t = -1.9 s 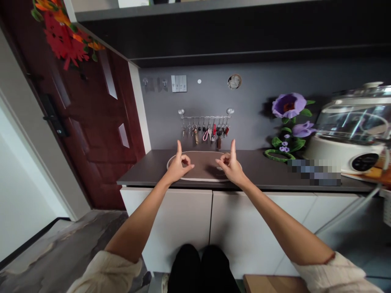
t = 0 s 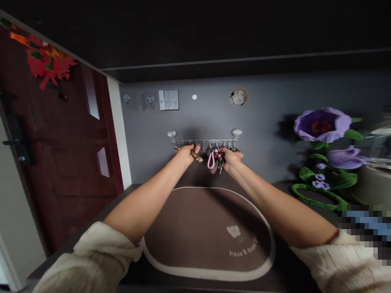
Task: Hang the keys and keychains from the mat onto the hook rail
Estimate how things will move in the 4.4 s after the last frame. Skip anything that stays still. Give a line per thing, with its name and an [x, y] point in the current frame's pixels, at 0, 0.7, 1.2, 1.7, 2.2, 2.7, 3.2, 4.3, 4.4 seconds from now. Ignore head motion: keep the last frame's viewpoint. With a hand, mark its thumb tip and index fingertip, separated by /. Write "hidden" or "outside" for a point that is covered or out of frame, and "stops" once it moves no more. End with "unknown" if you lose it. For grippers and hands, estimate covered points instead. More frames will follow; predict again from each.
keychain with brown charm: [197, 156] [190, 160] [172, 216] stops
black-headed keys: hidden [198, 157] [190, 180] [183, 204] stops
black-headed keys: [200, 157] [200, 157] [200, 157] [200, 157] [206, 144] [186, 202] [191, 207] stops
keychain with pink loop: [211, 160] [218, 155] [211, 222] [209, 219] stops
bunch of keys with red and brown fobs: [221, 160] [227, 155] [230, 235] [208, 227] stops
left hand: [193, 146]/[192, 143] [193, 146]/[189, 142] [188, 200]/[183, 194] [184, 194]/[177, 200] [180, 195]/[174, 198] [175, 182]/[169, 187] [160, 167]/[160, 188] [173, 186]/[173, 185] [173, 188]/[174, 187]
right hand: [221, 146]/[230, 148] [226, 135]/[229, 134] [219, 199]/[225, 193] [207, 169]/[212, 166] [204, 143]/[203, 148] [186, 204]/[195, 203] [217, 161]/[219, 181] [183, 188]/[183, 190] [182, 190]/[183, 193]

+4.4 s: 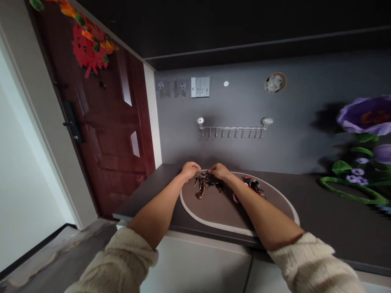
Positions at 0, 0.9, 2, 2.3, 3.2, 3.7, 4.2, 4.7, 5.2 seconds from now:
silver keys on ring: hidden [204, 173] [204, 157] [205, 145] stops
left hand: [201, 170]/[201, 170] [204, 166]/[206, 167] [203, 154]/[203, 154] [200, 154]/[201, 155] [196, 154]/[197, 155] [196, 155]/[197, 156] [203, 165]/[203, 164] [206, 175]/[205, 174] [207, 171]/[208, 170]
right hand: [208, 172]/[209, 175] [208, 167]/[208, 169] [208, 151]/[208, 153] [208, 139]/[207, 140] [204, 138]/[203, 138] [208, 141]/[207, 142] [210, 168]/[211, 168] [210, 179]/[212, 181] [209, 170]/[210, 171]

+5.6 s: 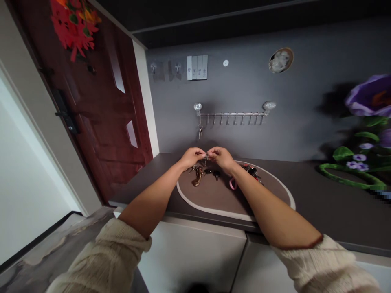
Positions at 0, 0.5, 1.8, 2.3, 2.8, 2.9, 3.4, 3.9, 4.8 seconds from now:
small silver key on ring: [206, 159] [206, 156] [210, 128] [208, 130] stops
left hand: [207, 155]/[207, 155] [207, 151]/[206, 151] [202, 144]/[202, 145] [200, 144]/[199, 146] [197, 149]/[196, 150] [197, 152]/[196, 151] [197, 163]/[197, 163] [199, 166]/[198, 167] [201, 156]/[200, 154]
right hand: [208, 153]/[208, 154] [209, 151]/[209, 151] [212, 125]/[212, 127] [211, 125]/[209, 126] [209, 129]/[209, 133] [209, 132]/[210, 135] [202, 165]/[202, 166] [204, 166]/[204, 167] [203, 155]/[203, 155]

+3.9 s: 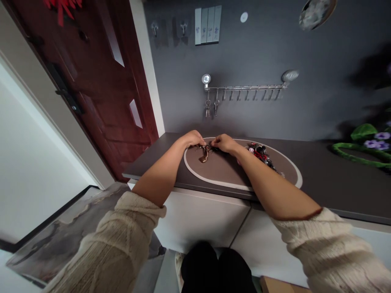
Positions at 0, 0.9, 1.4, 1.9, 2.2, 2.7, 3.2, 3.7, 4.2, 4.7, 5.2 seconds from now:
keychain with brown charm: [205, 154] [204, 148] [210, 144] [219, 138] [223, 129] [226, 115] stops
left hand: [206, 145]/[205, 145] [209, 134]/[208, 133] [211, 129]/[210, 128] [211, 126]/[212, 126] [213, 126]/[213, 127] [214, 127]/[214, 127] [214, 126]/[214, 127] [214, 127]/[215, 128] [216, 133]/[216, 132] [219, 143]/[218, 145] [218, 146]/[218, 146]
right hand: [212, 145]/[211, 146] [212, 133]/[212, 133] [213, 130]/[214, 132] [221, 123]/[221, 126] [227, 115]/[226, 118] [231, 101]/[228, 104] unknown

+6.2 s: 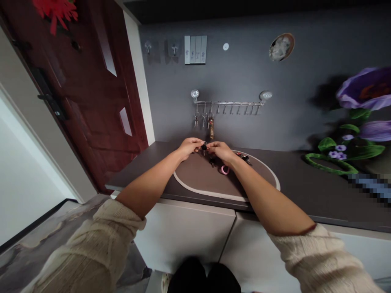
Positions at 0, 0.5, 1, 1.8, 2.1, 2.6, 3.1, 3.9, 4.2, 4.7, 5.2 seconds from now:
black-headed keys: [204, 148] [205, 148] [212, 141] [220, 116] [219, 117] stops
black-headed keys: [213, 162] [213, 162] [213, 162] [213, 162] [213, 162] [213, 162] [213, 162] [213, 162] [212, 158] [211, 158] [210, 153]
left hand: [205, 143]/[204, 143] [205, 143]/[205, 143] [210, 137]/[210, 138] [212, 144]/[211, 149] [210, 145]/[210, 149] [210, 143]/[210, 147] [210, 143]/[209, 146] [208, 156]/[210, 152] [210, 160]/[212, 157] [211, 154]/[210, 154] [211, 147]/[211, 147]
right hand: [208, 150]/[206, 148] [207, 145]/[207, 146] [215, 138]/[215, 140] [224, 115]/[222, 114] [222, 113]/[220, 114] [222, 115]/[220, 117] [222, 118]/[219, 119] [217, 150]/[216, 151] [218, 157]/[216, 158] [217, 161]/[214, 158] [215, 152]/[214, 152]

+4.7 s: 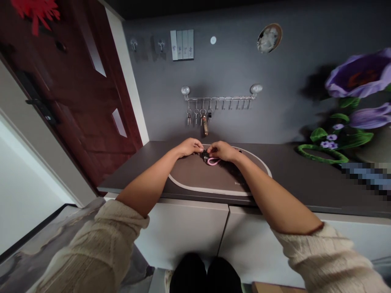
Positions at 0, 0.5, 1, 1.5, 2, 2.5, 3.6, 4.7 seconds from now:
black-headed keys: [205, 155] [203, 150] [206, 145] [208, 143] [217, 132] [220, 113] [218, 116] [218, 116]
left hand: [204, 151]/[204, 151] [204, 143]/[204, 143] [207, 139]/[207, 139] [207, 136]/[207, 136] [207, 137]/[207, 140] [208, 139]/[207, 142] [206, 138]/[206, 141] [224, 145]/[224, 145]
right hand: [211, 157]/[208, 154] [209, 148]/[208, 148] [208, 141]/[209, 143] [210, 139]/[211, 141] [218, 128]/[220, 130] [223, 110]/[222, 110] [220, 113]/[219, 114] [231, 145]/[231, 146]

